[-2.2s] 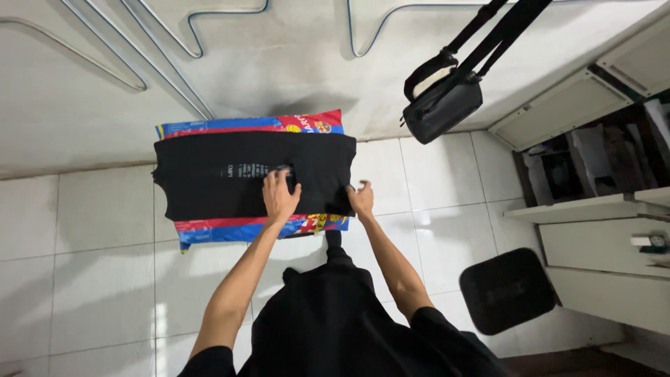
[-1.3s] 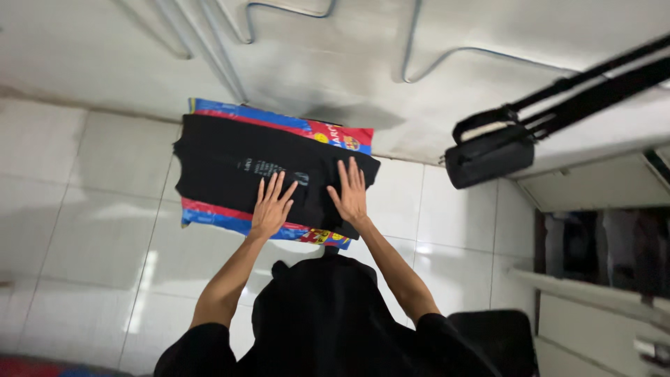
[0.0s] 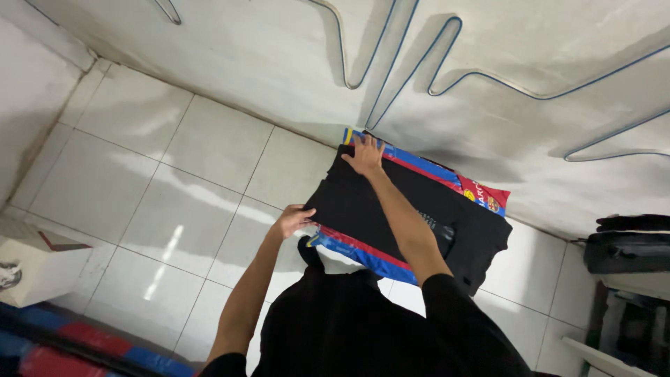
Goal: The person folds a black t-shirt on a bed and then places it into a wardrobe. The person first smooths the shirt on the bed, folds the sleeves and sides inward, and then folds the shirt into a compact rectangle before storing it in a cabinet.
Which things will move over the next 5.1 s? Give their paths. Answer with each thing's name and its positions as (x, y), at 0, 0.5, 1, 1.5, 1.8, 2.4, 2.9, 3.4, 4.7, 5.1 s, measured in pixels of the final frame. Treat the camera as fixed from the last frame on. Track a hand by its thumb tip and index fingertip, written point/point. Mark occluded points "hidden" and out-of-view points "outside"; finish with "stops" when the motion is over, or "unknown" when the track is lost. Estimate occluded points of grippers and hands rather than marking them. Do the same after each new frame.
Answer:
black printed t-shirt: (408, 220) (406, 213) (416, 221) (460, 234) (478, 241) (473, 246) (452, 234) (452, 233) (456, 243) (458, 241)
left hand: (316, 209)/(318, 210) (316, 212)/(317, 214) (345, 215)/(336, 206) (451, 266)/(443, 254) (508, 299)/(502, 286) (502, 311)/(503, 299) (422, 269)/(415, 269) (402, 252)/(396, 252) (408, 256)/(403, 250) (410, 253)/(403, 250)
right hand: (343, 157)/(354, 137) (341, 155)/(343, 140) (373, 147)/(371, 137) (480, 173)/(473, 166) (546, 219)/(538, 209) (545, 241)/(544, 232) (485, 275)/(483, 278) (480, 279)/(477, 280) (442, 188)/(445, 183) (436, 185)/(441, 174)

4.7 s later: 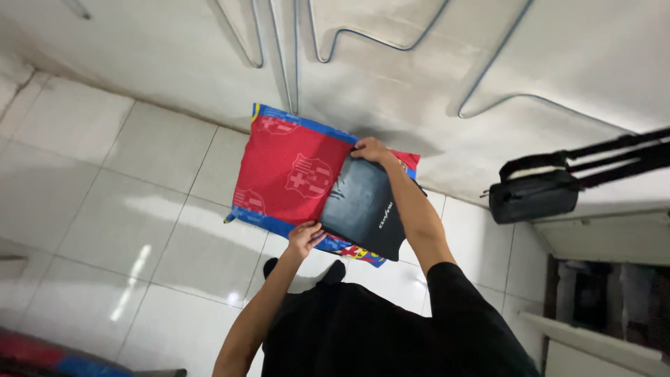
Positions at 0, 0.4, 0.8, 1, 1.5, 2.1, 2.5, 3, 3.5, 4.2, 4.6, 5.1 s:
black printed t-shirt: (368, 206) (370, 204) (372, 205) (386, 199) (398, 149) (328, 171) (326, 187) (326, 184) (326, 180) stops
left hand: (321, 222)/(319, 218) (324, 219)/(320, 219) (331, 218)/(325, 214) (342, 196)/(339, 189) (366, 93)/(367, 81) (265, 195)/(273, 192) (275, 216)/(275, 213) (274, 210)/(267, 197) (321, 190)/(328, 168) (309, 123)/(309, 116) (306, 123)/(305, 114) (300, 153)/(291, 145)
right hand: (347, 152)/(352, 149) (342, 151)/(347, 140) (363, 152)/(367, 143) (416, 151)/(424, 144) (472, 139)/(480, 133) (367, 236)/(367, 230) (343, 240)/(348, 241) (343, 241)/(360, 235) (334, 184)/(357, 170) (378, 154)/(384, 149) (374, 147)/(381, 142) (348, 162)/(363, 144)

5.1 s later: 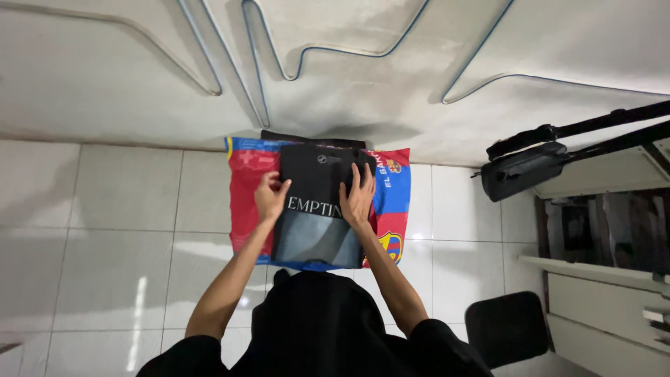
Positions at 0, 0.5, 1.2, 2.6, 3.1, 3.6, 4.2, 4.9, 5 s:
left hand: (289, 182)/(277, 175) (288, 214)/(280, 212) (279, 230)/(277, 235) (279, 254)/(273, 254) (285, 247)/(282, 254) (282, 258)/(275, 252) (312, 231)/(310, 207) (316, 170)/(307, 149) (313, 167)/(304, 147)
right hand: (343, 184)/(356, 163) (290, 205)/(290, 182) (283, 204)/(285, 182) (328, 269)/(333, 248) (352, 248)/(361, 245) (359, 261)/(375, 250) (331, 225)/(347, 203) (353, 166)/(368, 151) (356, 164)/(370, 149)

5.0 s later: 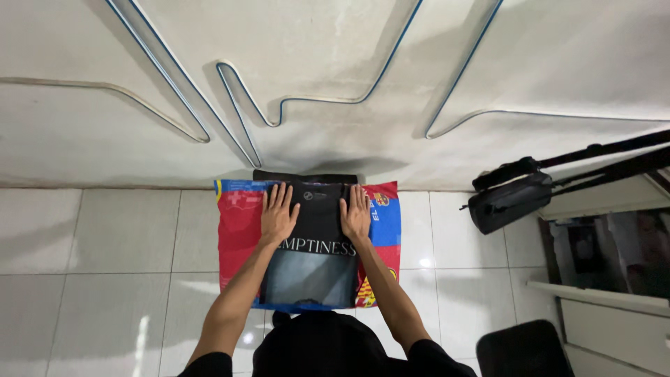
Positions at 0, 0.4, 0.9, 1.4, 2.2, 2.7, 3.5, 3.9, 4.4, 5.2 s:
left hand: (299, 205)/(289, 186) (315, 208)/(305, 186) (310, 216)/(299, 198) (283, 222)/(276, 203) (285, 243)/(278, 223) (266, 259)/(264, 239) (269, 285)/(259, 262) (292, 302)/(300, 280) (255, 274)/(255, 260) (279, 215)/(267, 224)
right hand: (342, 200)/(355, 184) (319, 207)/(335, 186) (322, 213)/(336, 194) (342, 215)/(358, 198) (324, 236)/(338, 215) (341, 244)/(351, 225) (332, 283)/(348, 264) (331, 307)/(328, 285) (360, 281)/(367, 268) (344, 227)/(354, 227)

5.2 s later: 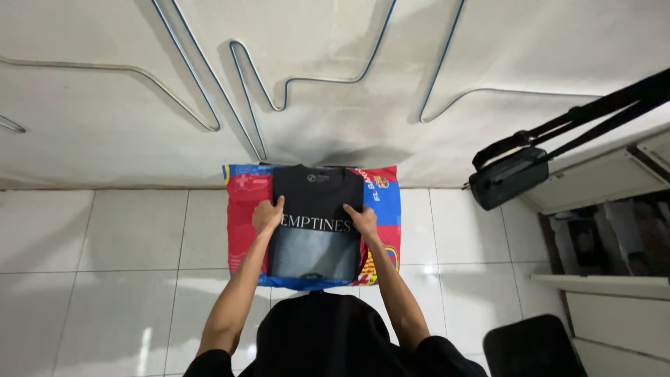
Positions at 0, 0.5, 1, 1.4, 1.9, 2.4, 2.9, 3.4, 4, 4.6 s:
black printed t-shirt: (315, 222) (316, 223) (340, 235) (421, 274) (536, 338) (569, 318) (648, 251) outside outside outside
left hand: (283, 195)/(272, 205) (287, 190)/(275, 194) (313, 196)/(312, 203) (410, 229)/(398, 236) (549, 288)/(534, 292) (585, 272)/(563, 272) outside/(667, 211) outside outside outside
right hand: (346, 204)/(355, 206) (346, 200)/(350, 202) (384, 227)/(379, 228) (468, 299)/(460, 295) outside (619, 368)/(609, 361) outside outside outside outside

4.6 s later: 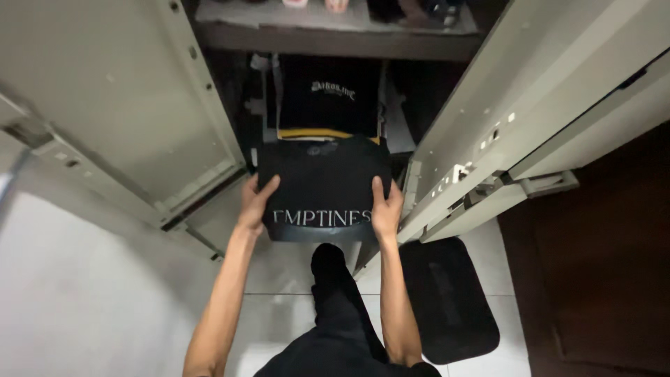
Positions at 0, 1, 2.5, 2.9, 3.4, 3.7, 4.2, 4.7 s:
black printed t-shirt: (323, 192) (326, 143) (334, 99) (338, 91) (334, 92) stops
left hand: (278, 178)/(279, 171) (277, 95)/(282, 90) (291, 32)/(280, 29) (292, 39)/(283, 38) (296, 83)/(287, 75) (292, 115)/(276, 95) (330, 107)/(332, 86) (302, 120)/(300, 101)
right hand: (377, 178)/(374, 172) (391, 109)/(386, 108) (380, 38)/(397, 28) (379, 46)/(392, 39) (372, 106)/(394, 76) (373, 125)/(392, 104) (334, 104)/(344, 84) (366, 121)/(372, 106)

